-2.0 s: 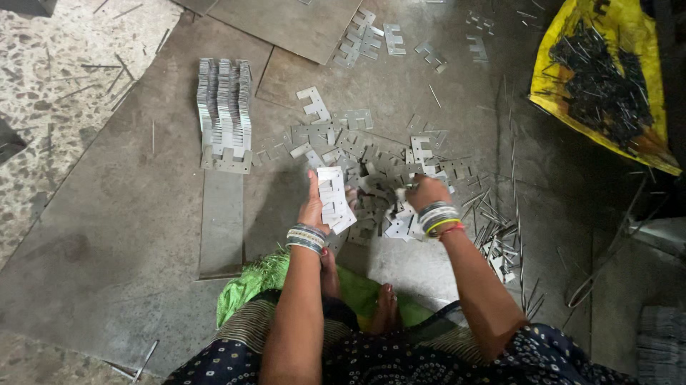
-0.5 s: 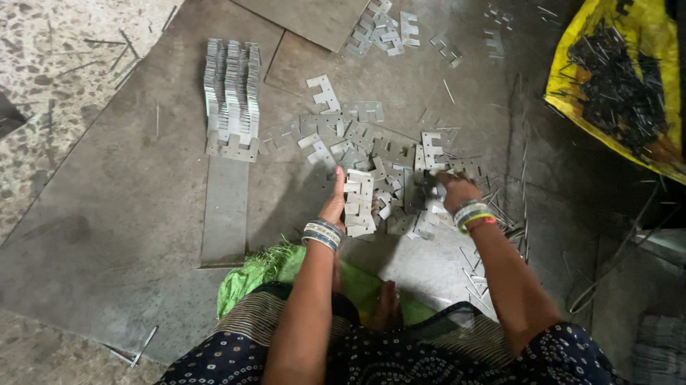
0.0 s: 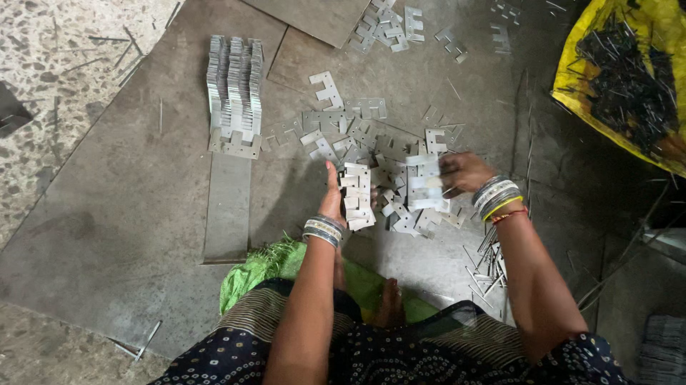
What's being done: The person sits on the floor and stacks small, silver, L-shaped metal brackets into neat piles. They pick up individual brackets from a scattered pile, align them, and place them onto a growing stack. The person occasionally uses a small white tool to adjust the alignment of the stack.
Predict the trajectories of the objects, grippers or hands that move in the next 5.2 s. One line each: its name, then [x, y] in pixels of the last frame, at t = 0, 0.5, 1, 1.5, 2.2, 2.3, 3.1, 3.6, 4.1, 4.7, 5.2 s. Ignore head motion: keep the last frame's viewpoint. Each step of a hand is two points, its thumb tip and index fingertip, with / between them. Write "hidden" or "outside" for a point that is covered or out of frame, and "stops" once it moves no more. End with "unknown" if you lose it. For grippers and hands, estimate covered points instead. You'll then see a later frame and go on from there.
bunch of silver E-shaped metal plates: [357, 196] [358, 196] [350, 196] [353, 199] [336, 190] [326, 187] [325, 184] [324, 183] [328, 178] [341, 177] [344, 180]
left hand: [324, 165]/[367, 178] [346, 169]/[363, 180] [342, 168]/[357, 175] [324, 162]/[349, 171] [304, 157]/[343, 169] [288, 156]/[331, 165] [280, 156]/[324, 162] [279, 159]/[325, 164] [288, 155]/[333, 163] [315, 149]/[328, 150] [316, 145]/[337, 154]
right hand: [443, 179]/[439, 169] [417, 193]/[431, 190] [431, 210]/[422, 196] [416, 185]/[401, 175] [384, 187]/[377, 167] [373, 187]/[362, 163] [378, 180]/[358, 169] [378, 188]/[372, 169] [378, 175]/[374, 165] [362, 189]/[356, 171] [360, 188]/[354, 174]

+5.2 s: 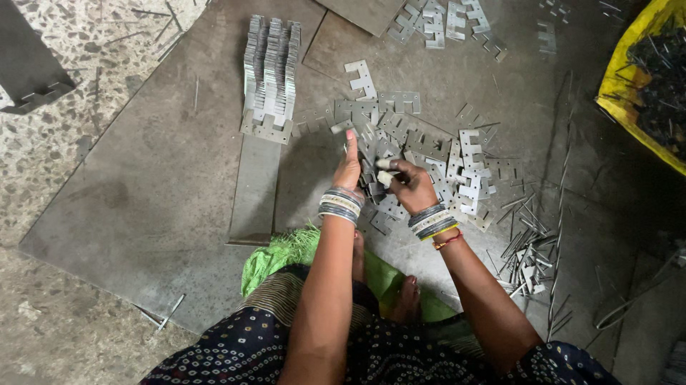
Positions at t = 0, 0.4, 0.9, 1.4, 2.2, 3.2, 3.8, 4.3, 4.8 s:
bunch of silver E-shaped metal plates: [370, 170] [366, 170] [358, 169] [355, 166] [361, 168] [367, 167] [365, 168] [363, 173] [369, 179]
left hand: [346, 132]/[364, 142] [340, 134]/[369, 147] [327, 134]/[355, 149] [312, 138]/[362, 131] [321, 137]/[373, 124] [332, 136]/[373, 133] [332, 138]/[370, 141] [327, 137]/[370, 151] [346, 144]/[376, 157]
right hand: [385, 180]/[381, 164] [386, 181]/[382, 170] [399, 191]/[399, 177] [380, 215]/[388, 194] [441, 163]/[439, 152] [400, 171]/[398, 160] [399, 172]/[395, 155] [442, 189]/[445, 173] [437, 167]/[439, 151]

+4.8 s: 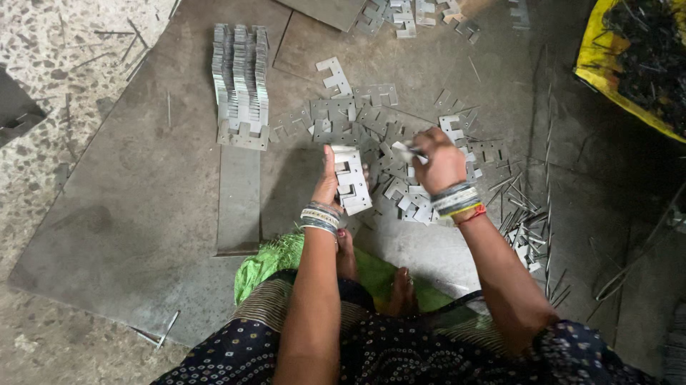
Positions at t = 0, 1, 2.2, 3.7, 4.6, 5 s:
bunch of silver E-shaped metal plates: [350, 180] [341, 177] [337, 183] [344, 180] stops
left hand: [324, 147]/[356, 157] [305, 154]/[337, 155] [302, 150]/[342, 160] [319, 155]/[347, 157] [309, 152]/[345, 153] [309, 155]/[344, 154]
right hand: [416, 161]/[416, 144] [387, 165]/[390, 144] [410, 163]/[406, 148] [409, 163]/[412, 154] [402, 207]/[409, 188] [418, 185]/[431, 176]

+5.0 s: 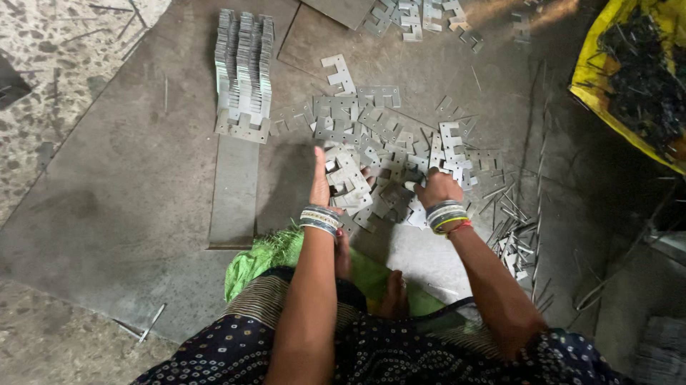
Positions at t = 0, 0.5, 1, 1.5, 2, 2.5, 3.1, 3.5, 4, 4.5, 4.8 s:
bunch of silver E-shaped metal plates: [347, 180] [351, 182] [352, 184] [355, 184] [344, 180] [346, 185] [349, 186] [343, 180] [340, 178] [334, 178] [331, 177]
left hand: [313, 149]/[349, 150] [336, 154]/[356, 159] [328, 151]/[357, 160] [331, 157]/[354, 159] [328, 154]/[347, 157] [323, 156]/[356, 163] [327, 152]/[355, 165] [320, 153]/[347, 158] [314, 155]/[339, 162] [304, 152]/[340, 156] [298, 152]/[329, 151]
right hand: [418, 186]/[431, 178] [420, 169]/[420, 148] [402, 208]/[413, 175] [408, 168]/[410, 149] [405, 190]/[393, 180] [405, 182]/[393, 171] [403, 170]/[402, 159] [385, 216]/[378, 196] [390, 163]/[390, 140] [372, 229]/[354, 215] [378, 216]/[371, 205]

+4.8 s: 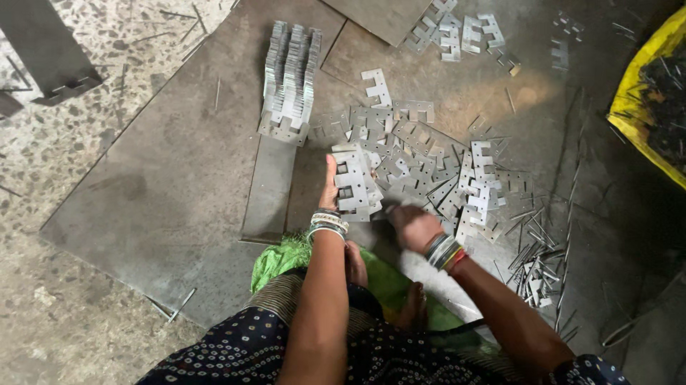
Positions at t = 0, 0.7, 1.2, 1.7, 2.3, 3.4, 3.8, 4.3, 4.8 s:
bunch of silver E-shaped metal plates: [356, 184] [357, 186] [367, 209] [361, 213] [358, 204] [367, 207] stops
left hand: [327, 156]/[356, 158] [349, 157]/[365, 169] [384, 230]/[363, 198] [368, 194]/[352, 195] [333, 165]/[343, 162] [365, 186]/[358, 178] [363, 184]/[355, 175] [359, 183]/[356, 178] [350, 176]/[351, 175]
right hand: [400, 226]/[394, 214] [381, 192]/[383, 168] [371, 224]/[389, 182] [371, 229]/[381, 195] [361, 225]/[379, 189] [368, 224]/[388, 185] [374, 220]/[390, 183] [374, 222]/[392, 188] [363, 227]/[384, 189]

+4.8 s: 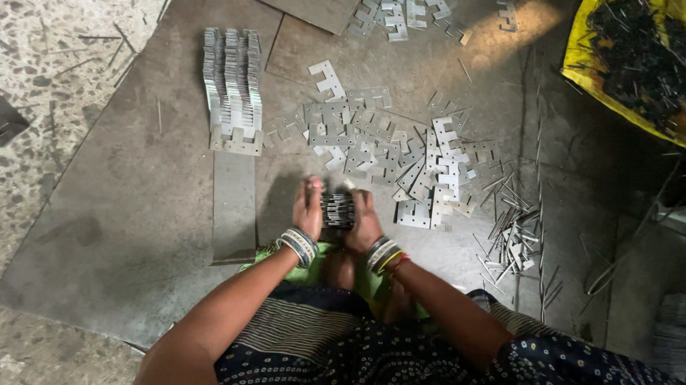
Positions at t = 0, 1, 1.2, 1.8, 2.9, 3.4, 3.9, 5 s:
bunch of silver E-shaped metal plates: [338, 210] [329, 217] [330, 216] [334, 220] [280, 218] [251, 208] [233, 129] [234, 117]
left hand: [314, 182]/[318, 180] [308, 179]/[320, 174] [309, 179]/[320, 175] [333, 248]/[331, 197] [263, 247]/[267, 202] [239, 236]/[238, 181] [231, 155]/[227, 104] [302, 157]/[309, 148]
right hand: [339, 231]/[353, 188] [330, 238]/[351, 185] [330, 239]/[349, 182] [340, 242]/[345, 196] [288, 242]/[286, 198] [290, 242]/[286, 194] [342, 222]/[348, 190] [397, 186]/[405, 176]

